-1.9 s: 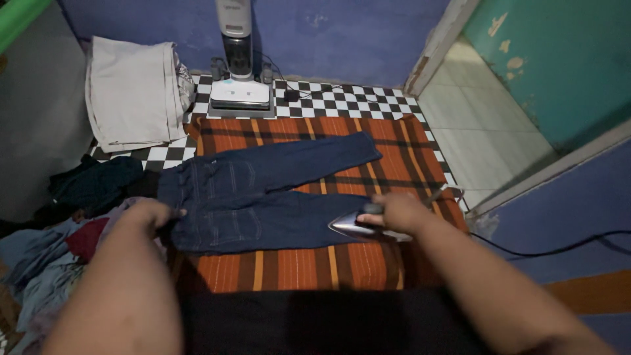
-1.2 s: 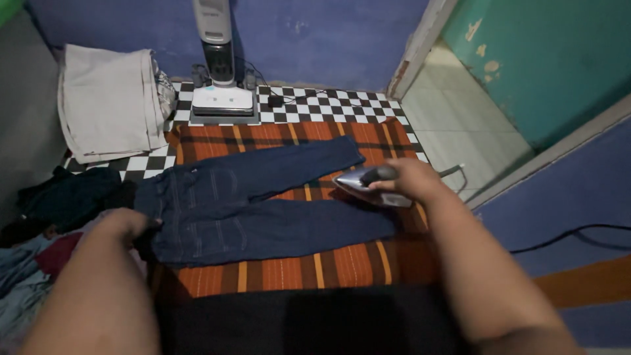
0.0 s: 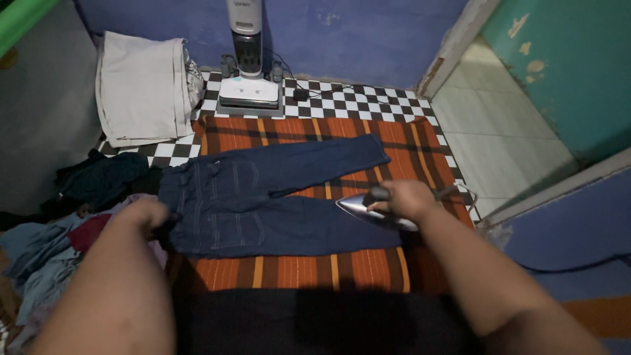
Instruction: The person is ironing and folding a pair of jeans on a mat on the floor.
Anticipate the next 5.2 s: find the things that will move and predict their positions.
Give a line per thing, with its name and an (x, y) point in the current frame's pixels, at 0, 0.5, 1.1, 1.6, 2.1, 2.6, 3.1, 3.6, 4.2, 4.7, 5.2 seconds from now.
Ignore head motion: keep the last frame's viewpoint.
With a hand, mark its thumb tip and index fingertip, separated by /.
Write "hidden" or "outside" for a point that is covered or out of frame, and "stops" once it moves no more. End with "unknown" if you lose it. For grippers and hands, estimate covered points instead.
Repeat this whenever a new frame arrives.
dark blue jeans: (264, 200) (269, 199) (268, 199) (267, 195) (274, 191) (254, 205) (264, 189) (252, 183) (258, 179) (252, 182) (250, 180)
corded clothes iron: (375, 209) (347, 213) (306, 209) (294, 206) (298, 214) (282, 198) (269, 209) (237, 208) (230, 210) (229, 215) (228, 210)
left hand: (178, 217)/(161, 215) (191, 215)/(172, 215) (185, 215)/(169, 213) (191, 214)/(160, 206) (259, 173)/(257, 173) (216, 169)/(216, 173) (182, 211)/(157, 211) (180, 214)/(167, 214) (184, 216)/(171, 211) (177, 212)/(171, 209) (179, 226)/(176, 228)
right hand: (370, 211)/(376, 196) (343, 219)/(350, 203) (301, 212)/(312, 192) (287, 213)/(300, 193) (296, 224)/(308, 208) (276, 200)/(291, 185) (263, 211)/(274, 188) (232, 211)/(248, 192) (225, 222)/(238, 199) (226, 225)/(239, 203) (225, 217)/(241, 197)

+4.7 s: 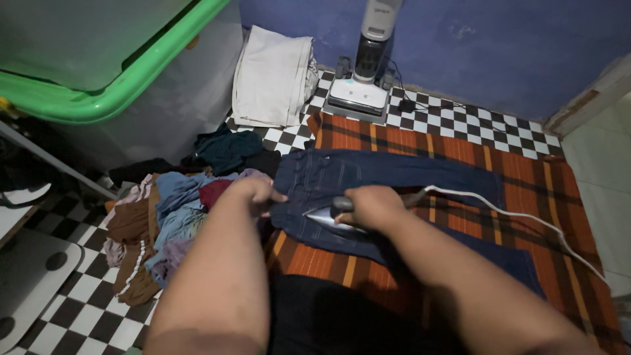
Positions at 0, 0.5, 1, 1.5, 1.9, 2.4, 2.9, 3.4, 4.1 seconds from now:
dark blue jeans: (355, 185) (352, 183) (352, 177) (354, 186) (358, 196) (361, 197) (366, 197) stops
corded clothes iron: (340, 216) (340, 210) (330, 206) (336, 221) (359, 244) (330, 239) (340, 241) (347, 241) (386, 229)
left hand: (285, 197)/(277, 192) (280, 210)/(276, 211) (282, 209)/(285, 207) (292, 218)/(265, 215) (266, 222)/(275, 219) (280, 227)/(264, 219) (288, 224)/(272, 219) (278, 224)/(264, 223) (292, 220)/(284, 200)
right hand: (337, 225)/(350, 206) (338, 217)/(353, 201) (325, 212)/(341, 190) (332, 226)/(348, 207) (362, 252)/(374, 238) (330, 242)/(342, 228) (338, 250)/(350, 229) (349, 253)/(360, 234) (386, 232)/(395, 217)

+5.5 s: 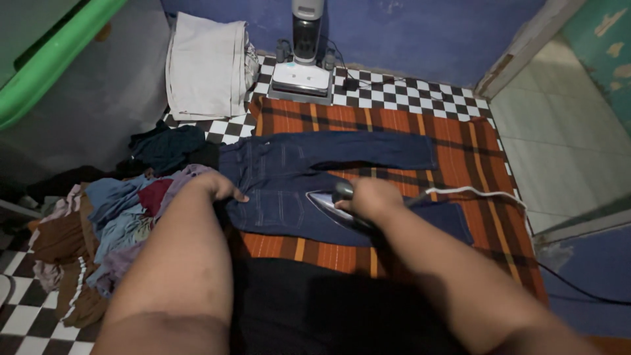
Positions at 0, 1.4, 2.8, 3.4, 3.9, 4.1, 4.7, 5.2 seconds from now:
corded clothes iron: (342, 204) (354, 202) (406, 196) (392, 145) (389, 136) (387, 150) (388, 122) (404, 150)
left hand: (246, 203)/(222, 190) (246, 198)/(218, 186) (297, 164)/(290, 159) (311, 168)/(326, 166) (306, 177)/(320, 177) (300, 175)/(315, 173) (299, 182)/(307, 175) (301, 182)/(307, 172)
right hand: (336, 208)/(352, 199) (348, 205)/(365, 193) (403, 197)/(416, 178) (386, 150)/(398, 142) (380, 134)/(390, 125) (380, 155)/(389, 146) (381, 127)/(389, 113) (395, 155)/(409, 140)

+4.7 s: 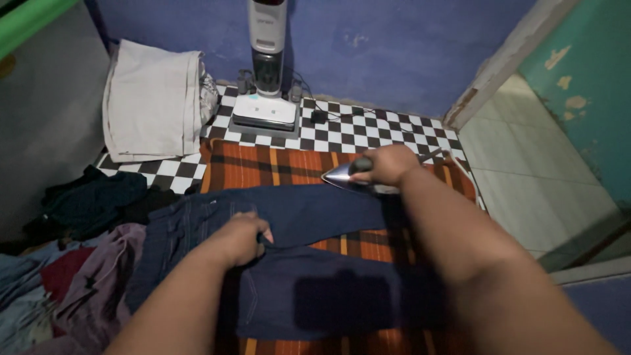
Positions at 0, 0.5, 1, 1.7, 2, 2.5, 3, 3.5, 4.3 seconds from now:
dark blue jeans: (282, 252) (283, 253) (284, 248) (282, 251) (274, 249) (282, 261) (278, 254) (269, 248) (272, 248)
corded clothes iron: (361, 176) (381, 208) (360, 181) (357, 189) (356, 207) (320, 226) (307, 234) (294, 222) (224, 223)
left hand: (258, 253)/(268, 242) (260, 251)/(268, 238) (261, 250)/(270, 238) (258, 251)/(268, 238) (257, 251)/(252, 223) (255, 274)/(258, 266) (196, 240)/(153, 236) (178, 227)/(151, 217) (188, 215)/(175, 234)
right hand: (353, 182)/(362, 164) (372, 215)/(386, 194) (346, 183)/(364, 167) (347, 191)/(362, 177) (347, 217)/(364, 199) (311, 236)/(328, 210) (297, 245)/(311, 218) (282, 236)/(304, 214) (214, 229)/(238, 206)

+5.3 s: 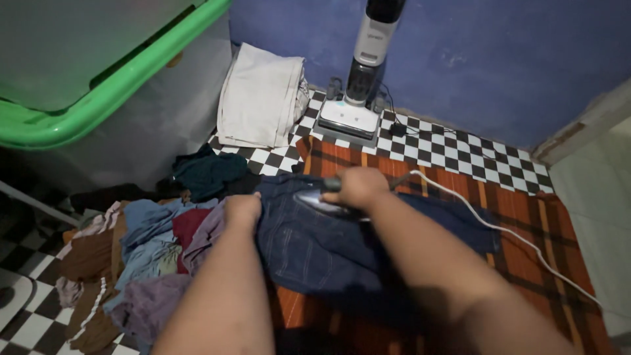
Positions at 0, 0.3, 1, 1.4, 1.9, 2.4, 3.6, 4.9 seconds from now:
dark blue jeans: (343, 242) (342, 239) (342, 238) (340, 239) (340, 243) (343, 245) (365, 253) (370, 243)
corded clothes iron: (331, 199) (340, 187) (358, 185) (380, 227) (413, 206) (450, 227) (568, 250) (592, 274)
left hand: (259, 194)/(243, 203) (256, 195)/(242, 201) (256, 194)/(247, 200) (265, 197)/(246, 197) (259, 198)/(239, 194) (263, 195)/(244, 187) (302, 197)/(290, 191) (285, 214)/(281, 216)
right hand: (324, 200)/(342, 186) (334, 188)/(351, 176) (351, 186)/(370, 177) (370, 231)/(385, 215) (408, 195)/(428, 192) (442, 216)/(461, 217) (591, 249)/(610, 261) (334, 243)/(335, 242)

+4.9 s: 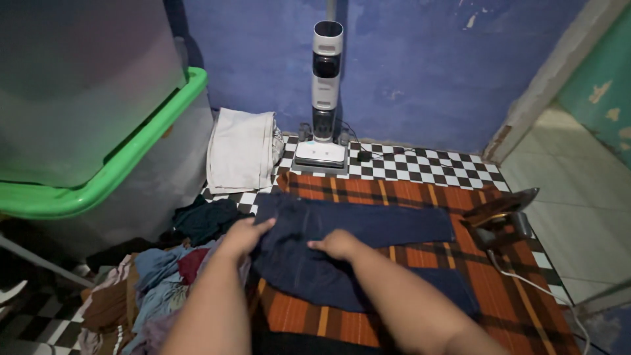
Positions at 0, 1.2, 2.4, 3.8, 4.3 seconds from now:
dark blue jeans: (345, 237) (428, 174) (360, 178) (351, 252) (342, 249)
left hand: (272, 222)/(270, 228) (537, 9)/outside (233, 76)/(219, 69) (265, 254)/(243, 258) (380, 253)/(387, 251)
right hand: (318, 245)/(320, 246) (440, 222)/(441, 214) (469, 205)/(461, 205) (460, 260)/(459, 267) (448, 266)/(451, 268)

